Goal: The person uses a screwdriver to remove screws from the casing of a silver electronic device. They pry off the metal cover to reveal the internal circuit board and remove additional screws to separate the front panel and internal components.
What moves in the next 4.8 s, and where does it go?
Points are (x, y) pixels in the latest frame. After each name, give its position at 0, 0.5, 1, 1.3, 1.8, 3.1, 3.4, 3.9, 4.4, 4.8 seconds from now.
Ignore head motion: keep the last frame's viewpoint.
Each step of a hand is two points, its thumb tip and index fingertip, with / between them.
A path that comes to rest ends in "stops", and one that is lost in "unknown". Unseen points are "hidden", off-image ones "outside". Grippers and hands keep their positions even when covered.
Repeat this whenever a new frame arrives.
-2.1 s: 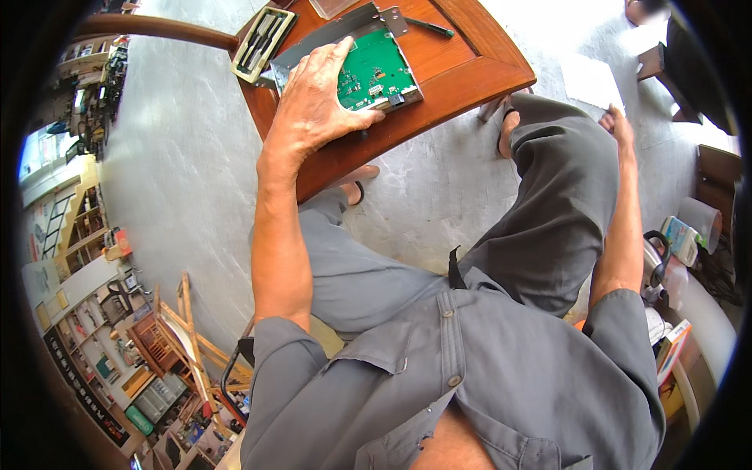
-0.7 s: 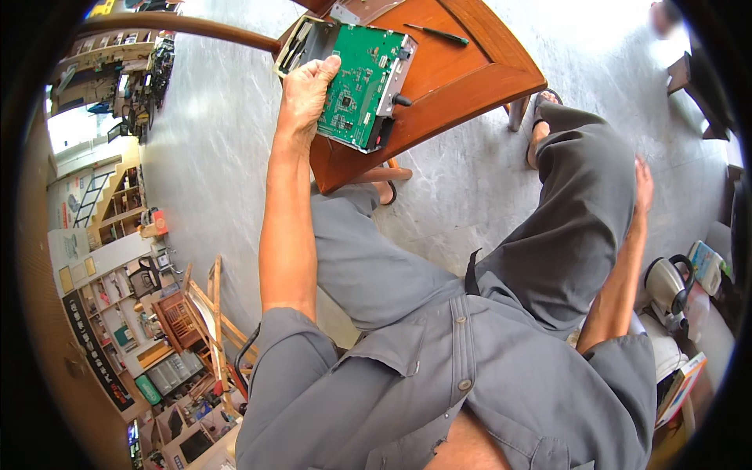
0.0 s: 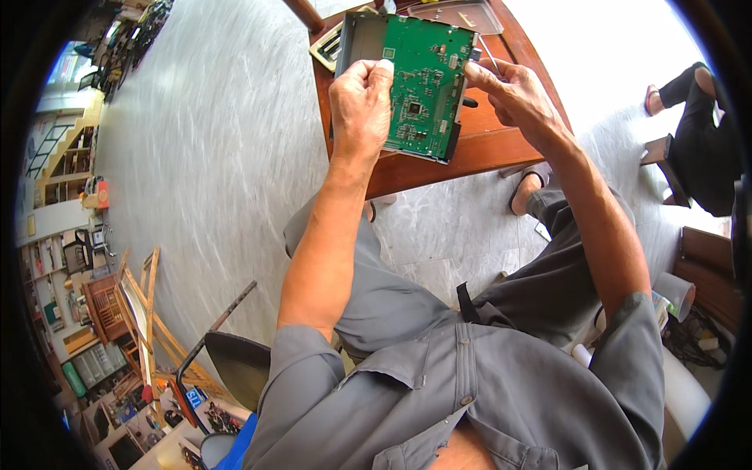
silver electronic device with green circuit board: (408, 85) (411, 83) (415, 96) (391, 130) (419, 99) (388, 79) (379, 81) (374, 85) (382, 87) (381, 87)
small green-handled screwdriver: (490, 59) (488, 58) hidden hidden hidden hidden hidden hidden (455, 77) (461, 66)
left hand: (388, 61)/(395, 77) (407, 72)/(395, 71) (305, 48)/(342, 39) (275, 54)/(355, 15) (253, 66)/(348, 22) (292, 47)/(319, 45) (279, 54)/(312, 54) (290, 58)/(307, 67) (304, 53)/(321, 64) (277, 59)/(319, 63)
right hand: (465, 71)/(469, 79) (455, 76)/(462, 78) (486, 77)/(478, 96) (458, 98)/(453, 120) (441, 97)/(421, 107) (429, 109)/(434, 110) (435, 105)/(440, 110) (456, 62)/(444, 75) (432, 89)/(438, 88) (433, 91)/(444, 84)

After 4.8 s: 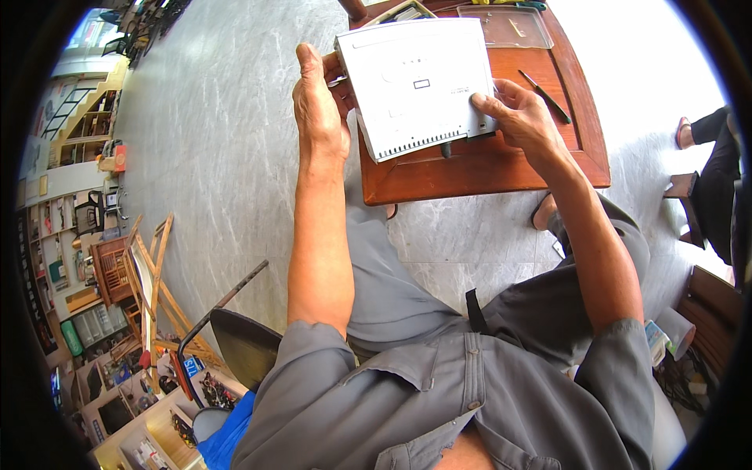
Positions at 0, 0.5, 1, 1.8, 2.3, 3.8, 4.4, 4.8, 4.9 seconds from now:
small green-handled screwdriver: (503, 75) (514, 61) (498, 122) (516, 120) (523, 111) (495, 131) (490, 135) (575, 96) (571, 68)
left hand: (311, 47)/(355, 53) (355, 44)/(362, 49) (350, 44)/(355, 48) (342, 40)/(349, 48) (350, 36)/(358, 42) (359, 36)/(369, 41) (354, 43)/(351, 47) (348, 43)/(355, 43) (340, 41)/(350, 41)
right hand: (473, 98)/(483, 89) (514, 87)/(507, 63) (501, 126)/(495, 109) (507, 125)/(513, 112) (510, 115)/(506, 110) (497, 135)/(501, 126) (488, 143)/(499, 134) (550, 90)/(540, 64) (565, 77)/(559, 43)

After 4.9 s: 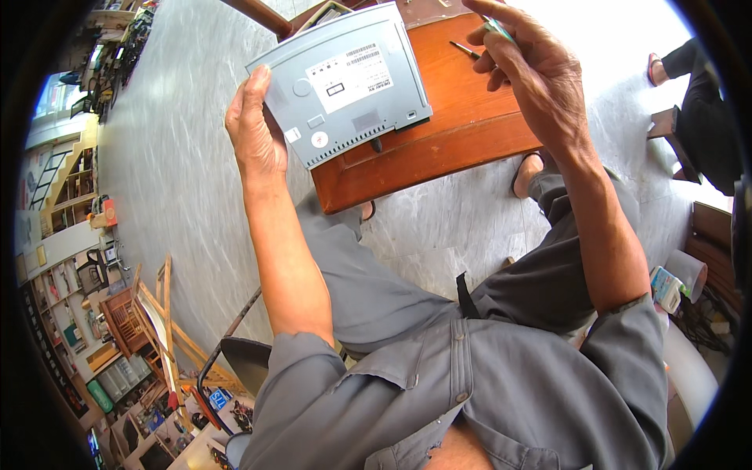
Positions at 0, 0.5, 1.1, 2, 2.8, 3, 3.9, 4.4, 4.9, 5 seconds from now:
silver electronic device with green circuit board: (343, 87) (346, 91) (361, 90) (326, 134) (342, 127) (339, 126) (370, 110) (415, 105) (391, 118) (389, 127)
small green-handled screwdriver: (493, 26) (476, 30) (459, 33) (382, 199) (351, 214) (385, 166) (429, 93) (463, 132) (515, 199) (514, 194)
left hand: (259, 69)/(275, 64) (239, 76)/(274, 65) (252, 83)/(278, 59) (244, 76)/(293, 67) (278, 87)/(273, 81) (285, 78)/(270, 75) (320, 48)/(327, 16) (400, 185)/(376, 73) (394, 155)/(340, 67) (394, 161)/(343, 70)
right hand: (487, 37)/(476, 3) (463, 49)/(458, 38) (453, 52)/(449, 38) (369, 224)/(378, 192) (349, 247)/(337, 196) (377, 207)/(377, 164) (406, 114)/(429, 122) (422, 143)/(439, 150) (452, 164)/(456, 149) (462, 145)/(454, 120)

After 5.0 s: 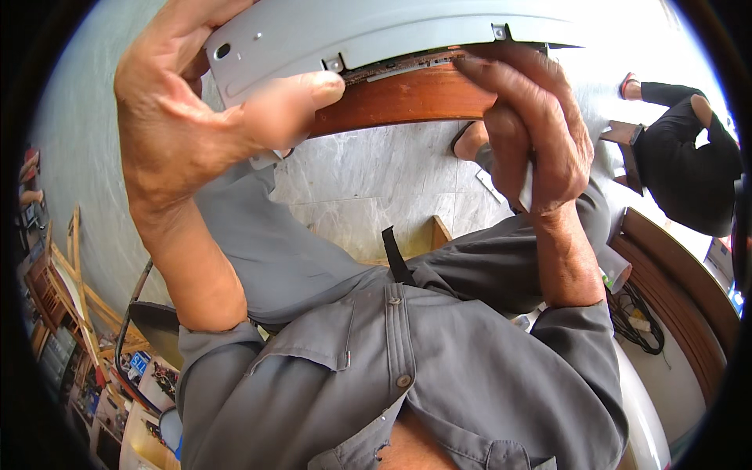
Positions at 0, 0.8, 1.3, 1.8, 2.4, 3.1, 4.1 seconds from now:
silver electronic device with green circuit board: (382, 41) (360, 81) (420, 69) (403, 25) outside outside outside
small green-handled screwdriver: (526, 182) (498, 92) (445, 78) (412, 56) outside outside outside
left hand: (374, 95)/outside (283, 132)/(294, 6) (368, 98)/outside (367, 36)/outside outside (261, 30)/outside (262, 20)/outside
right hand: (469, 97)/(472, 62) (479, 91)/(476, 56) (464, 108)/(439, 62) (447, 59)/(434, 17) outside outside unknown

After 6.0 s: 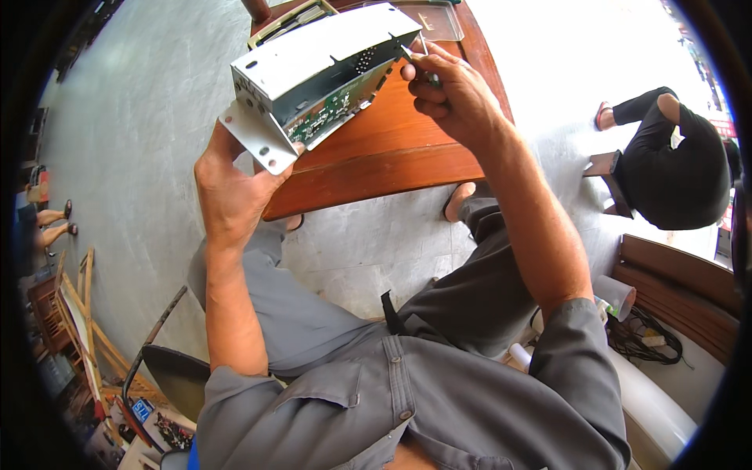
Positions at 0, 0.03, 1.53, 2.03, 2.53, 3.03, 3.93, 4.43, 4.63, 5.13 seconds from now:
silver electronic device with green circuit board: (320, 80) (315, 79) (276, 104) (284, 103) (279, 101) (283, 102) (281, 100) (278, 87) (294, 83) (348, 55)
small green-handled screwdriver: (423, 65) (421, 66) (377, 93) (376, 82) (373, 77) (356, 49) (446, 66) (368, 104) (358, 95) (433, 121)
left hand: (295, 150)/(260, 106) (295, 149)/(259, 108) (195, 104)/(238, 86) (200, 105)/(243, 84) (201, 103)/(240, 84) (226, 96)/(241, 88) (205, 106)/(247, 89) (205, 109)/(248, 85) (228, 101)/(266, 76) (300, 127)/(321, 99)
right hand: (421, 51)/(411, 54) (420, 51)/(407, 50) (387, 98)/(396, 98) (392, 82)/(399, 83) (402, 66)/(392, 66) (365, 30)/(363, 32) (477, 29)/(450, 52) (369, 101)/(356, 106) (352, 96)/(344, 104) (420, 66)/(409, 83)

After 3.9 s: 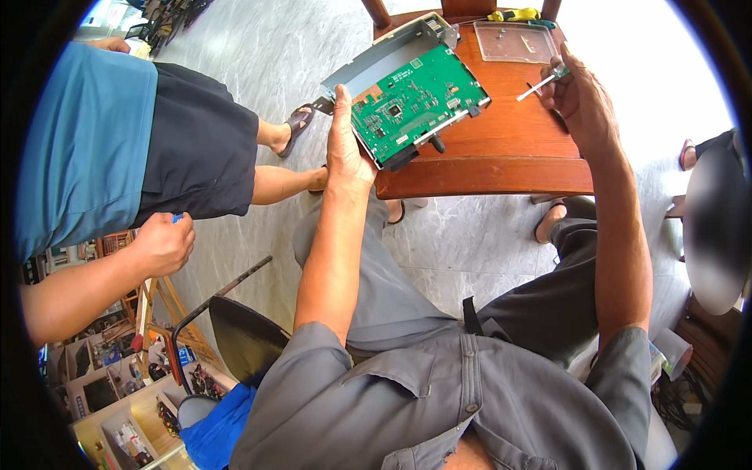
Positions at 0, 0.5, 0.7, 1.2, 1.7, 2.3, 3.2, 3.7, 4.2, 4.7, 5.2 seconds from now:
silver electronic device with green circuit board: (405, 94) (404, 82) (419, 81) (466, 62) (470, 123) (451, 109) (464, 108) stops
small green-handled screwdriver: (545, 81) (481, 107) (473, 98) (535, 128) (527, 102) (548, 112) hidden hidden hidden hidden hidden
left hand: (339, 86)/(373, 81) (338, 89)/(376, 77) (360, 86)/(392, 72) (427, 113)/(442, 96) (398, 94)/(429, 100) (421, 121)/(427, 109) (449, 119)/(475, 142) (460, 130)/(485, 159) (462, 136)/(487, 167) (439, 115)/(451, 141) (406, 109)/(394, 98)
right hand: (567, 49)/(548, 69) (483, 103)/(469, 109) (469, 97)/(460, 106) (524, 78)/(515, 93) (526, 99)/(515, 110) (519, 103)/(525, 113) (521, 81)/(530, 74) stops

